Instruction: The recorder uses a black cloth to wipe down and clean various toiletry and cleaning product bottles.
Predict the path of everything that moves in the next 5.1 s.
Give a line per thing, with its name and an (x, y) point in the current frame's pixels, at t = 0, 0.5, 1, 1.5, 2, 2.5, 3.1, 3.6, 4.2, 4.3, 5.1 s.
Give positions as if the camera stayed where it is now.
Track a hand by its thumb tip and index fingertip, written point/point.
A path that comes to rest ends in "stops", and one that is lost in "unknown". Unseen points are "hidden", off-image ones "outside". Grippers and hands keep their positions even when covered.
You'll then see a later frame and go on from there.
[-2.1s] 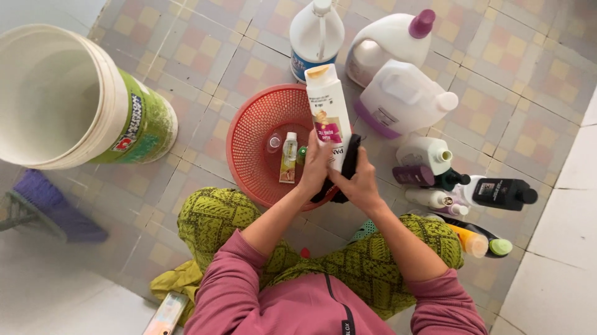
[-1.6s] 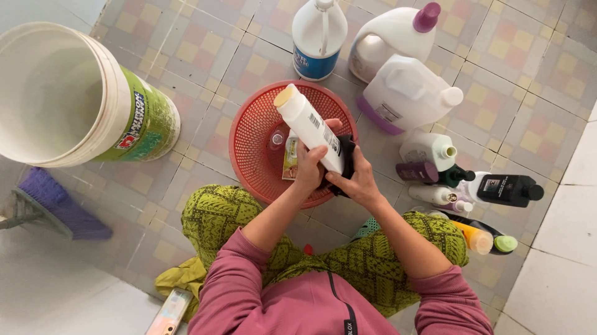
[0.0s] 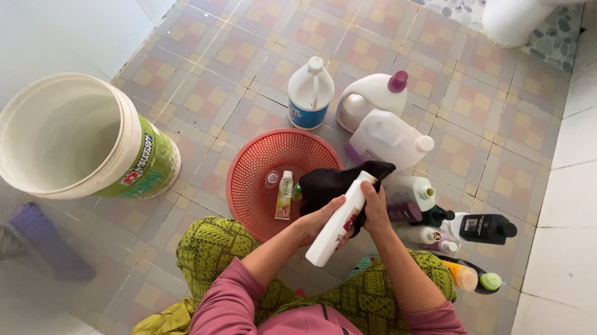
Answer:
white shampoo bottle with yellow cap: (340, 220) (345, 217) (342, 211) (308, 171) (300, 175) (299, 180) (309, 196) (299, 174) (291, 177) stops
black cloth: (334, 188) (345, 179) (341, 174) (335, 185) (322, 212) (367, 191) (379, 200) (395, 202) (369, 198) (372, 206) (379, 250)
left hand: (343, 195)/(354, 221) (360, 226)/(350, 205) (354, 222)/(344, 196) (316, 176)/(311, 164) (307, 174)/(287, 159) (314, 179)/(298, 164) (321, 196)/(311, 182) (315, 172)/(304, 161) (303, 175)/(284, 159) (302, 175)/(282, 157) (396, 219)/(413, 218)
right hand: (367, 182)/(362, 178) (360, 184)/(360, 182) (361, 183)/(359, 180) (318, 215)/(330, 184) (324, 200)/(331, 185) (388, 183)/(390, 184) (405, 184)/(409, 188) (414, 194)/(420, 193) (369, 210)/(377, 195) (356, 215)/(363, 199) (346, 260)/(347, 261)

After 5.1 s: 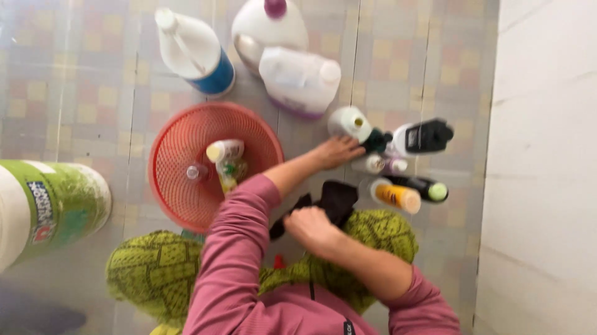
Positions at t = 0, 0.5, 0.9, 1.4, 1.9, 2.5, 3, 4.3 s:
black cloth: (326, 205) (310, 229) (303, 237) (302, 141) (249, 201) (254, 231) (226, 166) (255, 150)
purple shampoo bottle: hidden hidden (310, 168) (225, 207) (215, 198) (214, 181) (193, 160) (261, 198)
left hand: (346, 157)/(362, 150) (347, 161)/(351, 155) (310, 168)/(308, 158) (228, 169)/(210, 158) (208, 178)/(189, 169) (211, 177)/(221, 161) (181, 161)/(231, 144) (274, 194)/(279, 179)
right hand: (296, 228)/(298, 228) (294, 231)/(301, 231) (295, 214)/(302, 209) (308, 152)/(308, 164) (239, 200)/(238, 182) (249, 198)/(250, 192) (228, 206)/(219, 192) (265, 167)/(262, 157)

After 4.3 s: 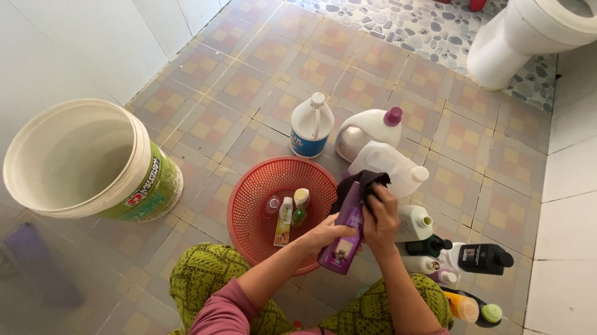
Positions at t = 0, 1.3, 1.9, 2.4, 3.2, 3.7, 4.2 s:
black cloth: (364, 188) (349, 205) (344, 202) (332, 208) (343, 198) (341, 200) (358, 209)
purple shampoo bottle: (343, 230) (339, 247) (342, 233) (362, 207) (342, 185) (357, 207) (380, 225)
left hand: (355, 231)/(358, 223) (349, 252)/(358, 239) (354, 243)/(356, 224) (354, 238)/(345, 197) (342, 214)/(334, 196) (355, 236)/(348, 213) (368, 257)/(361, 229)
right hand: (365, 204)/(367, 195) (367, 215)/(363, 202) (371, 198)/(367, 190) (360, 204)/(356, 201) (352, 216)/(352, 196) (370, 202)/(369, 198) (409, 203)/(403, 200)

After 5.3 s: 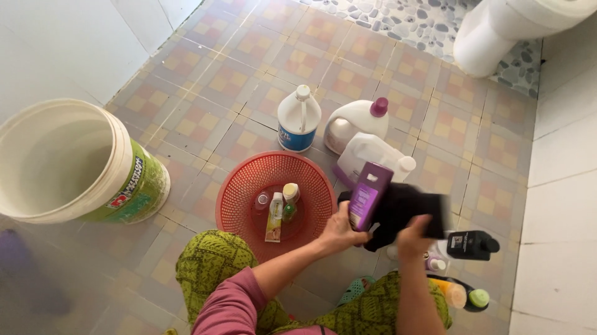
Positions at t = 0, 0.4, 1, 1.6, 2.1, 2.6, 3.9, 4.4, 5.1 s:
black cloth: (403, 212) (371, 198) (376, 196) (382, 204) (361, 203) (357, 214) (341, 241) (336, 239) (335, 243)
purple shampoo bottle: (367, 198) (372, 190) (383, 211) (379, 214) (388, 199) (367, 195) (329, 197) (334, 203) (331, 193)
left hand: (366, 235)/(355, 205) (368, 232)/(352, 210) (374, 250)/(370, 209) (366, 252)/(361, 222) (373, 242)/(371, 204) (347, 196)/(340, 177) (321, 180)/(326, 174) (344, 201)/(347, 192) (347, 203)/(333, 183)
right hand: (403, 207)/(407, 203) (364, 201)/(377, 191) (406, 198)/(403, 190) (406, 195)/(401, 191) (392, 203)/(391, 197) (359, 212)/(360, 202) (386, 209)/(368, 202) (341, 226)/(334, 224) (326, 225)/(338, 206)

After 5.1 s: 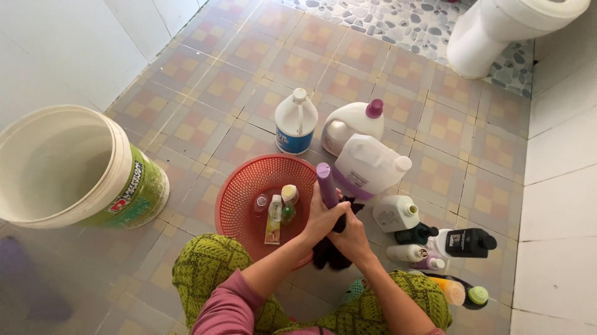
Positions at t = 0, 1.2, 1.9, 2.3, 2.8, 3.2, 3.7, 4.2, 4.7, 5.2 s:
black cloth: (334, 244) (342, 207) (340, 218) (373, 204) (352, 202) (360, 197) (380, 199) (379, 205) (385, 192) (386, 194)
purple shampoo bottle: (329, 194) (339, 229) (329, 209) (328, 213) (335, 237) (347, 228) (364, 217) (359, 221) (364, 215) (366, 218)
left hand: (346, 203)/(332, 184) (340, 206)/(351, 201) (325, 182)/(340, 189) (339, 199)/(337, 195) (352, 220)/(349, 199) (358, 238)/(344, 198) (358, 245)/(349, 212) (352, 246)/(349, 210) (355, 243)/(351, 202) (364, 247)/(354, 203)
right hand: (325, 226)/(337, 207) (347, 210)/(348, 191) (352, 206)/(337, 209) (399, 196)/(383, 186) (363, 200)/(355, 189) (362, 199)/(365, 194) (388, 190)/(387, 193) (379, 195)/(384, 197) (400, 186)/(395, 189) (396, 188)/(396, 187)

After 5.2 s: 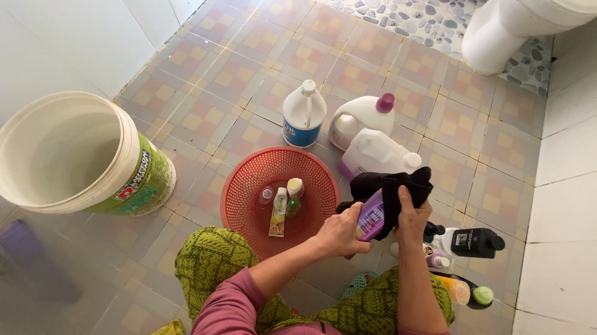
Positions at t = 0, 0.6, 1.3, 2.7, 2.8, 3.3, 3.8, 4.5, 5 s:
black cloth: (392, 194) (388, 192) (379, 189) (366, 201) (368, 201) (344, 220) (332, 225) (357, 191) (365, 205)
purple shampoo bottle: (370, 218) (382, 222) (379, 215) (377, 178) (382, 180) (338, 189) (309, 179) (344, 212) (343, 244)
left hand: (368, 246)/(359, 201) (379, 244)/(377, 224) (377, 248)/(366, 209) (360, 210)/(360, 190) (359, 205)/(358, 189) (341, 185)/(343, 182) (307, 166)/(314, 160) (334, 186)/(353, 195) (356, 236)/(363, 235)
right hand: (403, 188)/(403, 187) (428, 189)/(419, 186) (404, 195)/(399, 191) (370, 197)/(368, 193) (373, 196)/(369, 194) (338, 215)/(335, 210) (333, 216)/(330, 213) (349, 210)/(352, 198) (365, 205)/(370, 196)

